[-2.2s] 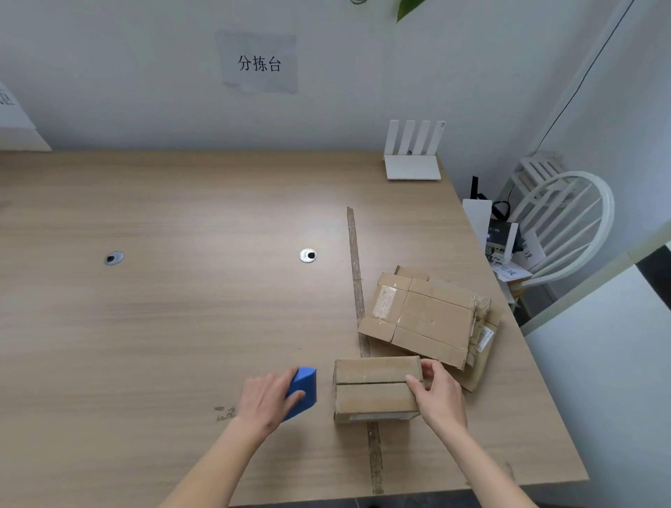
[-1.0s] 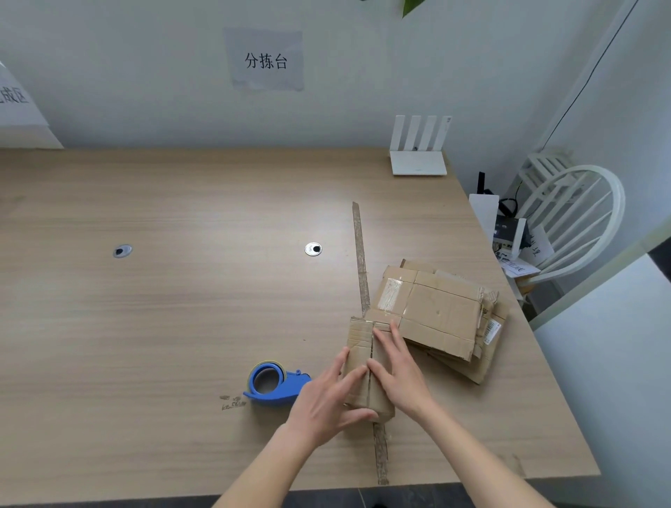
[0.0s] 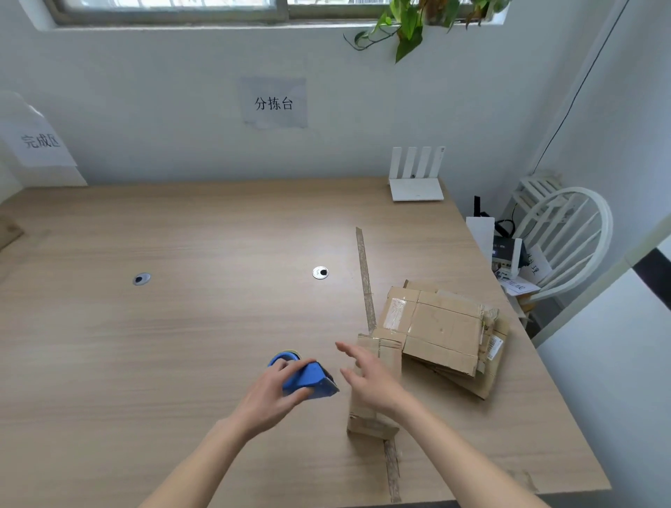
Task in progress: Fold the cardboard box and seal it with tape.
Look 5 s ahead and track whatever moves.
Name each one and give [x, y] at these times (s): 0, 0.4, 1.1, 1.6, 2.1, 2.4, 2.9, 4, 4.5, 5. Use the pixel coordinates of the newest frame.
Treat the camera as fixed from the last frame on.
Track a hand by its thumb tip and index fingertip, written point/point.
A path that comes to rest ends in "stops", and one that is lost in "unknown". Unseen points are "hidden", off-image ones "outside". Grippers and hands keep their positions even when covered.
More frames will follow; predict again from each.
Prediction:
blue tape dispenser: [304, 377] [313, 359] [306, 408] [321, 405] [311, 401] [303, 401] [313, 395] [262, 407] [262, 407] [281, 410]
narrow cardboard box with white label: [374, 390] [374, 390] [374, 390] [374, 390] [377, 383] [378, 383] [373, 385] [365, 378] [356, 373] [355, 373]
left hand: [311, 388]/[315, 359] [315, 358]/[320, 326] [324, 387]/[325, 375] [338, 390]/[333, 376] [329, 383]/[328, 370] [319, 387]/[315, 377] [313, 409]/[306, 393] [349, 415]/[352, 375] [340, 402]/[329, 369] [297, 413]/[289, 388]
right hand: [343, 368]/[336, 344] [341, 343]/[337, 342] [420, 415]/[419, 415] [400, 414]/[402, 408] [361, 402]/[407, 366] [361, 403]/[408, 363] [356, 405]/[402, 362] [384, 386]/[389, 354] [360, 389]/[365, 354] [370, 376]/[377, 343]

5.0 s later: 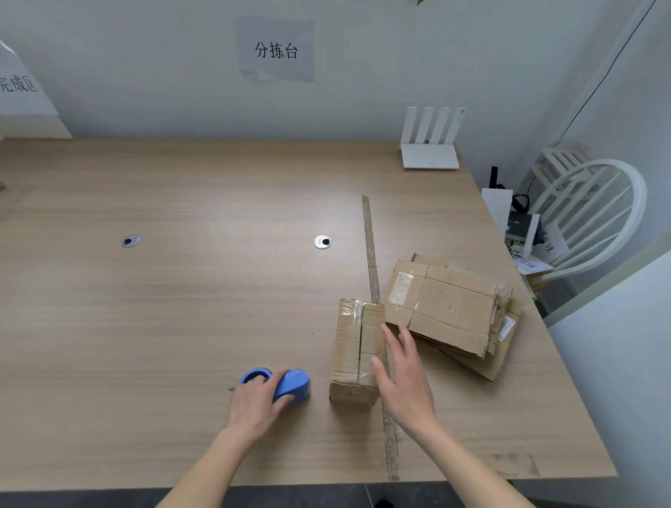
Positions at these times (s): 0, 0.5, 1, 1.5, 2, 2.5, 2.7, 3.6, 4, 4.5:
blue tape dispenser: [277, 386] [252, 340] [253, 389] [271, 386] [296, 373] [293, 372] [270, 377] [262, 372] [242, 382] [242, 382]
narrow cardboard box with white label: [358, 351] [358, 356] [358, 356] [358, 356] [358, 356] [357, 347] [355, 348] [351, 346] [352, 350] [355, 268]
left hand: [293, 390]/[286, 363] [278, 352]/[271, 316] [295, 357]/[295, 331] [307, 363]/[299, 344] [317, 360]/[304, 344] [318, 361]/[307, 344] [298, 362]/[291, 346] [279, 377]/[281, 352] [326, 345]/[318, 331] [338, 300]/[338, 263]
right hand: [375, 356]/[384, 321] [310, 327]/[301, 305] [325, 343]/[324, 347] [402, 377]/[401, 382] [388, 380]/[388, 384] [336, 363]/[391, 337] [339, 362]/[391, 334] [323, 374]/[387, 334] [363, 340]/[384, 329] [354, 264]/[375, 256]

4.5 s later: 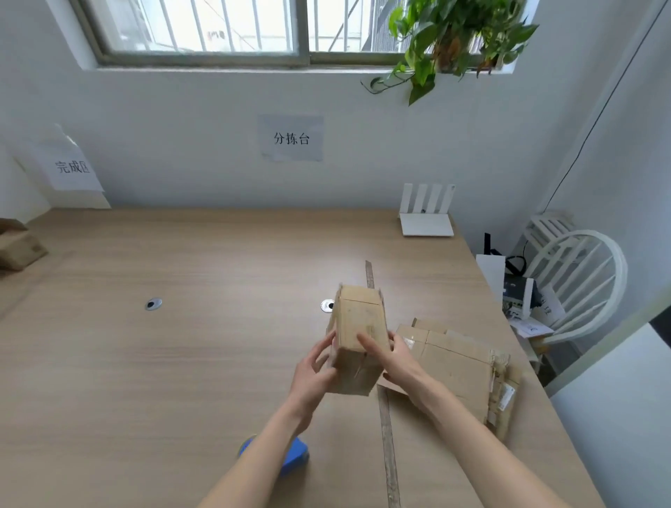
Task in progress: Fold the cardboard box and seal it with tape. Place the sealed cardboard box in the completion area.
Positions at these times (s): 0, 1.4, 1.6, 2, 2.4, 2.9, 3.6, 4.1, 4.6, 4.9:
narrow cardboard box with white label: [356, 339] outside outside outside outside outside outside outside outside hidden
left hand: [341, 370]/[342, 335] outside outside outside outside outside outside outside outside outside
right hand: [355, 339]/[375, 328] outside outside outside outside outside outside outside outside outside

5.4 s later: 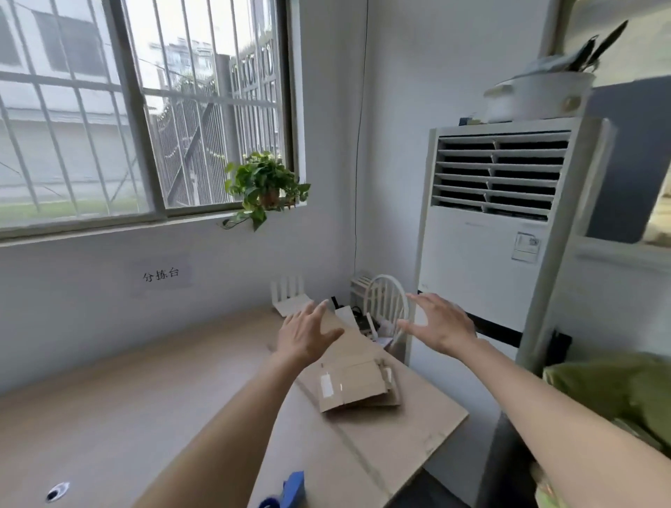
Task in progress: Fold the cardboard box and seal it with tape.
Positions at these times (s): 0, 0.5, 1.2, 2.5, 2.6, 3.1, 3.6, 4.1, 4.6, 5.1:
blue tape dispenser: [286, 492] [286, 492] [286, 492] [286, 492] [286, 492] [286, 492] [286, 495] [295, 468] [337, 407] [339, 408]
plain brown cardboard box: [351, 382] [351, 382] [354, 379] [342, 420] [341, 418] [338, 425] [337, 428] [336, 431] [348, 430] [345, 427]
left hand: [343, 327]/[325, 297] [363, 307]/[348, 292] [351, 374]/[327, 371] [337, 419]/[325, 414] [334, 422]/[315, 417] [329, 421]/[319, 414] [307, 479]/[282, 471] [310, 457]/[294, 450] [349, 390]/[341, 387] [354, 388]/[341, 390]
right hand: [398, 319]/[409, 293] [389, 307]/[397, 291] [369, 370]/[372, 354] [359, 406]/[357, 400] [357, 405]/[353, 383] [347, 407]/[339, 398] [343, 414]/[335, 403] [345, 419]/[336, 405] [349, 402]/[337, 402] [350, 392]/[352, 396]

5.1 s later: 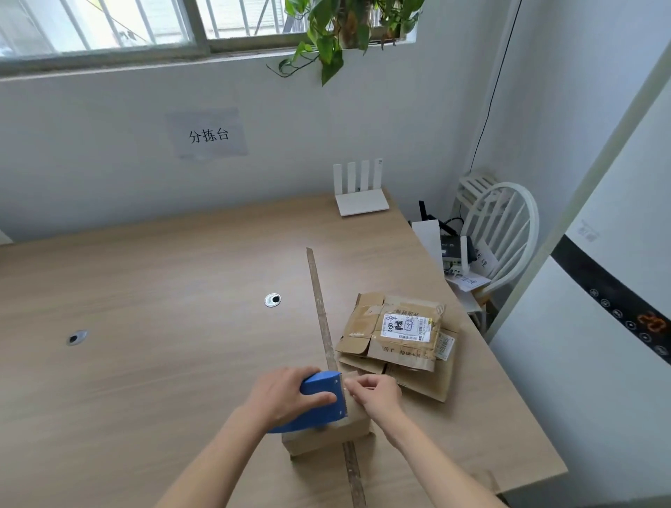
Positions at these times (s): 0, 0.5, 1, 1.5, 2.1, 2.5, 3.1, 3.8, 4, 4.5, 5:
blue tape dispenser: [313, 402] [330, 406] [318, 411] [306, 390] [317, 397] [323, 394] [323, 394] [241, 415] [237, 425] [242, 422] [223, 423]
plain brown cardboard box: [328, 432] [328, 432] [328, 432] [328, 432] [328, 432] [328, 432] [328, 432] [315, 404] stops
left hand: [336, 393]/[326, 378] [356, 396]/[328, 383] [339, 393]/[319, 381] [323, 376]/[308, 364] [334, 382]/[310, 380] [339, 381]/[311, 382] [339, 379]/[314, 378] [260, 392]/[229, 398] [254, 406]/[226, 413] [257, 405]/[231, 413] [239, 407]/[223, 409]
right hand: [344, 381]/[345, 388] [361, 393]/[362, 399] [355, 392]/[356, 397] [341, 380]/[340, 385] [350, 381]/[346, 395] [356, 388]/[355, 399] [348, 381]/[350, 386] [348, 384]/[350, 382] stops

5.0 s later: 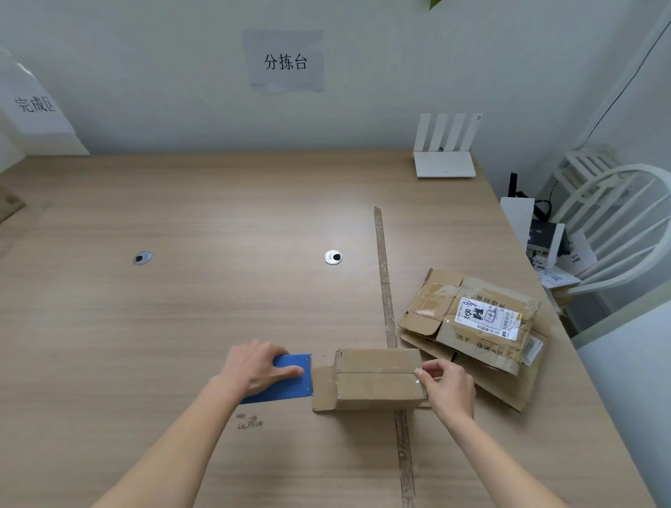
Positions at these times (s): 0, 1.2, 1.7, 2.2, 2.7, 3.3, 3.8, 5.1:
blue tape dispenser: [281, 379] [266, 382] [269, 384] [269, 384] [268, 383] [300, 385] [299, 371] [320, 424]
plain brown cardboard box: [379, 379] [373, 378] [373, 378] [367, 383] [366, 385] [370, 396] stops
left hand: [300, 368]/[281, 364] [308, 380]/[291, 360] [344, 370]/[336, 390] [368, 395]/[353, 357] [313, 395]/[297, 360] [309, 390]/[308, 359] [310, 379]/[313, 342] [341, 402]/[333, 388]
right hand: [416, 372]/[420, 371] [413, 372]/[418, 372] [403, 370]/[414, 367] [379, 361]/[392, 331] [373, 372]/[376, 343] [337, 360]/[334, 337] [337, 355]/[317, 354] [408, 409]/[405, 410]

